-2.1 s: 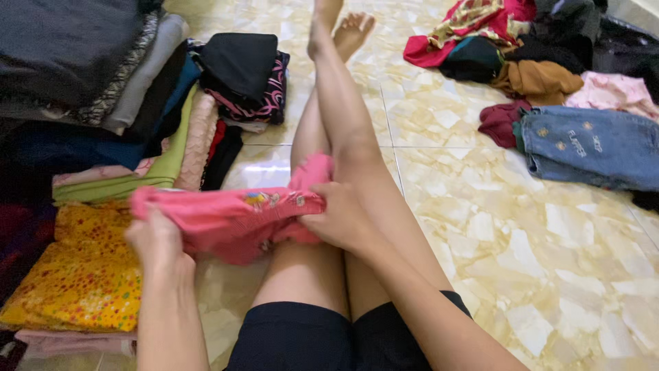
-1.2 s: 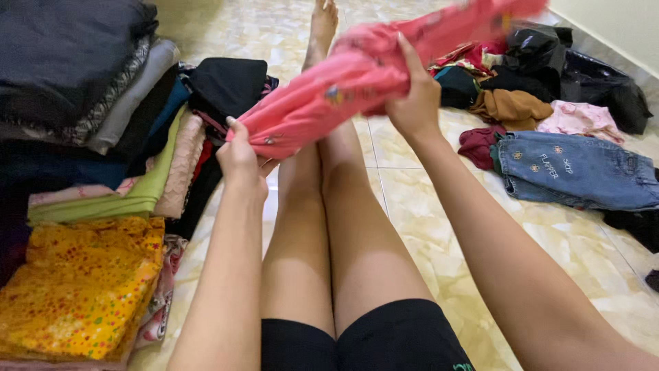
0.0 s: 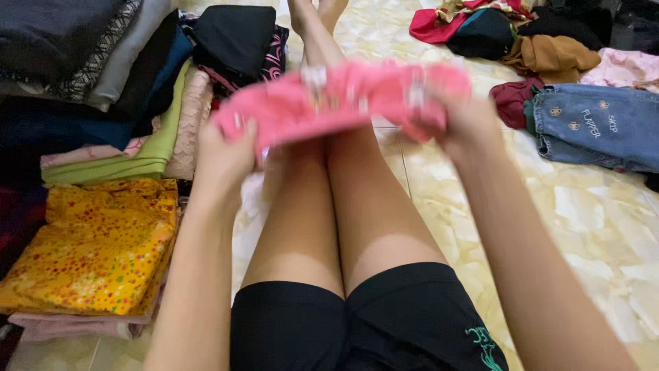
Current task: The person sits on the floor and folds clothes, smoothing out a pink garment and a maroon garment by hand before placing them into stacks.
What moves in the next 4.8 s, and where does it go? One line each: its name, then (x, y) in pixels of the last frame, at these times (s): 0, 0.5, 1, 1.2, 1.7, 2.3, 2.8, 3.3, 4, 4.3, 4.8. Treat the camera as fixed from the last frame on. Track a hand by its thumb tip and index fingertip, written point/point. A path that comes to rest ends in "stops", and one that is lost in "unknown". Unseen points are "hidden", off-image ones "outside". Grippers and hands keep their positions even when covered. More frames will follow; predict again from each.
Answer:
pink cartoon-print pants: (335, 101) (340, 159) (340, 159) (336, 159) (327, 163) (320, 162) (311, 108) (330, 164) (329, 168) (327, 169) (309, 167)
left hand: (262, 124)/(254, 127) (367, 231)/(364, 206) (351, 207)/(359, 200) (344, 211)/(354, 194) (273, 220)/(254, 187) (235, 223)/(227, 206) (179, 107)/(192, 99) (244, 236)/(228, 234) (227, 225)/(200, 217) (244, 221)/(219, 202) (322, 220)/(324, 212)
right hand: (427, 87)/(434, 100) (430, 188)/(456, 187) (440, 186)/(464, 183) (445, 185)/(469, 183) (376, 244)/(397, 195) (419, 207)/(421, 206) (436, 82)/(422, 66) (413, 220)/(430, 208) (437, 185)/(456, 180) (417, 205)/(446, 202) (331, 238)/(327, 191)

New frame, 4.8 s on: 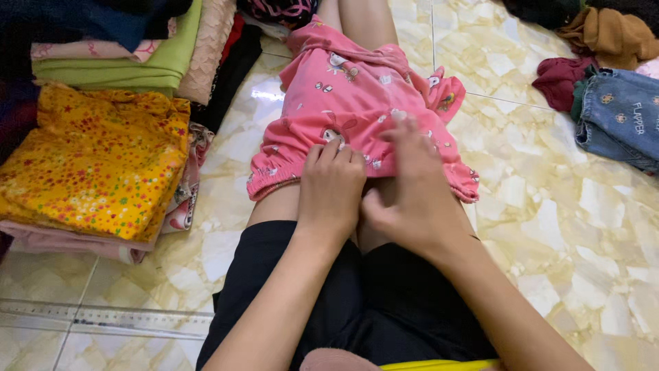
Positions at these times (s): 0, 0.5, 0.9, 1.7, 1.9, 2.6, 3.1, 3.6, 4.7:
pink cartoon-print pants: (355, 108) (359, 104) (358, 104) (373, 92) (376, 94) (389, 99) (386, 100) (391, 100) (398, 103)
left hand: (355, 173)/(358, 164) (353, 168)/(360, 154) (348, 167)/(359, 153) (341, 167)/(358, 112) (348, 163)/(371, 119) (375, 146)/(357, 175) (370, 167)/(387, 175) (377, 171)/(379, 173) (390, 173)/(393, 183)
right hand: (372, 194)/(377, 140) (373, 178)/(371, 130) (373, 175)/(370, 131) (462, 77)/(411, 74) (449, 88)/(393, 61) (480, 107)/(455, 79) (483, 113)/(445, 83) (494, 114)/(454, 92) (505, 115)/(458, 89)

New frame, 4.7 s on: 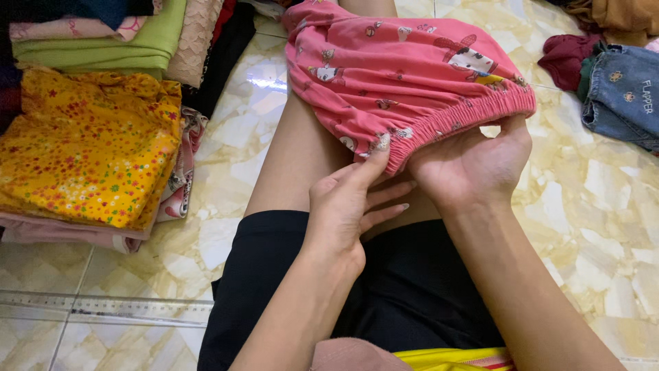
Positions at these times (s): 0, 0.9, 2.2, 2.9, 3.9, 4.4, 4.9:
pink cartoon-print pants: (396, 77) (372, 91) outside (593, 123) (406, 123) (264, 49) (230, 17)
left hand: (388, 154)/(391, 165) (367, 155)/(353, 164) (557, 121)/(545, 121) (515, 98)/(489, 113) (379, 111)/(356, 108) (151, 25)/(171, 21) outside
right hand: (511, 87)/(461, 61) (455, 143)/(428, 141) outside (601, 155)/(594, 146) (421, 87)/(437, 65) outside/(329, 6) outside

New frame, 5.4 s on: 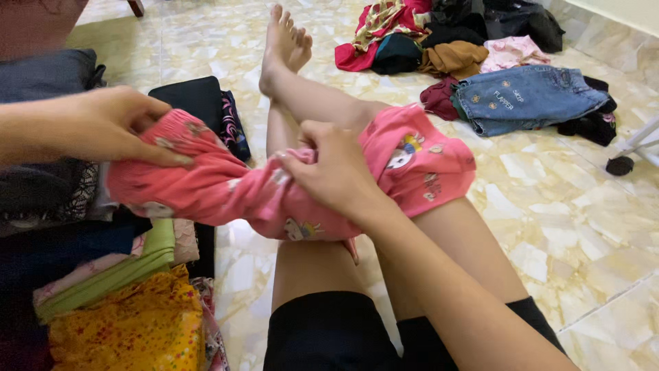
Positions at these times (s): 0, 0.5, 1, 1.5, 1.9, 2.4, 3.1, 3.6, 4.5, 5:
pink cartoon-print pants: (278, 194) (270, 225) (315, 224) (352, 209) (474, 122) (465, 203) (310, 189) (349, 212) (346, 214) (332, 182)
left hand: (193, 169)/(194, 162) (171, 226)/(182, 217) (273, 241)/(267, 225) (338, 206)/(332, 209) (423, 131)/(417, 130) (350, 146)/(350, 145) (213, 226)/(196, 191) (275, 246)/(262, 225) (398, 211)/(396, 214) (268, 212)/(263, 213)
right hand: (277, 160)/(314, 163) (284, 184)/(322, 192) (308, 182)/(296, 183) (374, 159)/(365, 169) (546, 99)/(562, 88) (531, 165)/(521, 167) (417, 198)/(402, 188) (410, 221)/(416, 208) (408, 199)/(409, 178) (394, 170)/(389, 161)

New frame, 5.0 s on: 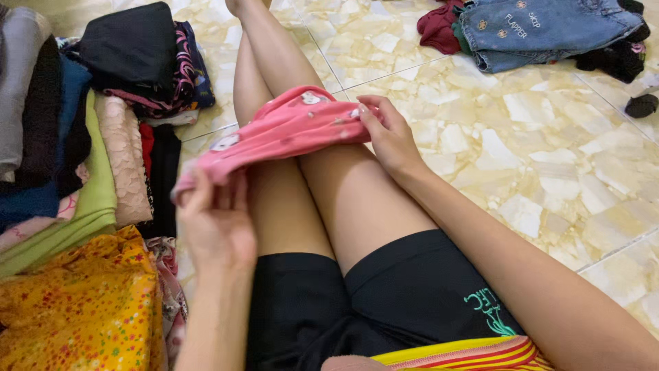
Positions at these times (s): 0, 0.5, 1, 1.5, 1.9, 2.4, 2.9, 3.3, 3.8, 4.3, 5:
pink cartoon-print pants: (283, 129) (281, 145) (281, 148) (279, 146) (272, 152) (157, 194) (128, 202) (141, 203) (141, 203) (153, 212) (125, 215)
left hand: (196, 167)/(196, 168) (210, 196)/(204, 185) (207, 197)/(202, 188) (206, 189)/(207, 189) (243, 210)/(232, 221) (32, 207)/(7, 219) outside/(14, 198) (19, 191)/(27, 205) outside/(18, 213) (46, 200)/(37, 211) outside
right hand: (363, 112)/(361, 102) (360, 87)/(353, 65) (335, 117)/(346, 93) (352, 134)/(358, 126) (344, 146)/(350, 153) (258, 109)/(259, 124) (236, 105)/(233, 115) (256, 103)/(250, 119) (254, 120)/(247, 133) (260, 121)/(253, 133) (246, 134)/(239, 146)

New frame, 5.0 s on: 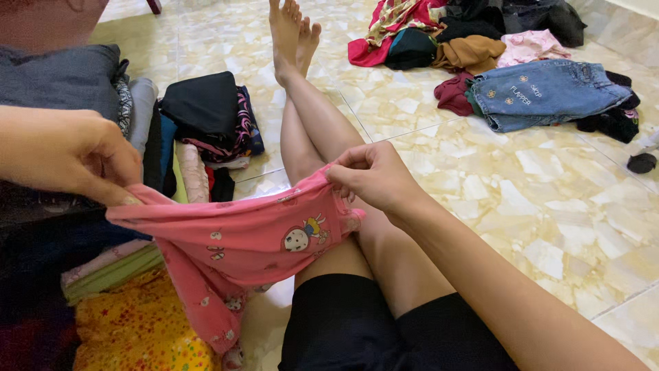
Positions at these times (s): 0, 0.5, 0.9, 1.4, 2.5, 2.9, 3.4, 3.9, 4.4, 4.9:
pink cartoon-print pants: (237, 237) (246, 243) (269, 247) (304, 96) (340, 183) (335, 184) (346, 186) stops
left hand: (134, 218)/(113, 222) (146, 226)/(119, 225) (214, 230)/(210, 255) (227, 100)/(219, 98) (301, 227)/(310, 234) stops
right hand: (332, 179)/(326, 187) (340, 181)/(335, 189) (345, 163)/(348, 168) (384, 25)/(385, 36) (426, 144)/(414, 147) (429, 207)/(426, 210) (450, 197)/(453, 193) (455, 199)/(453, 203) (442, 204)/(449, 208) (436, 225)/(444, 227)

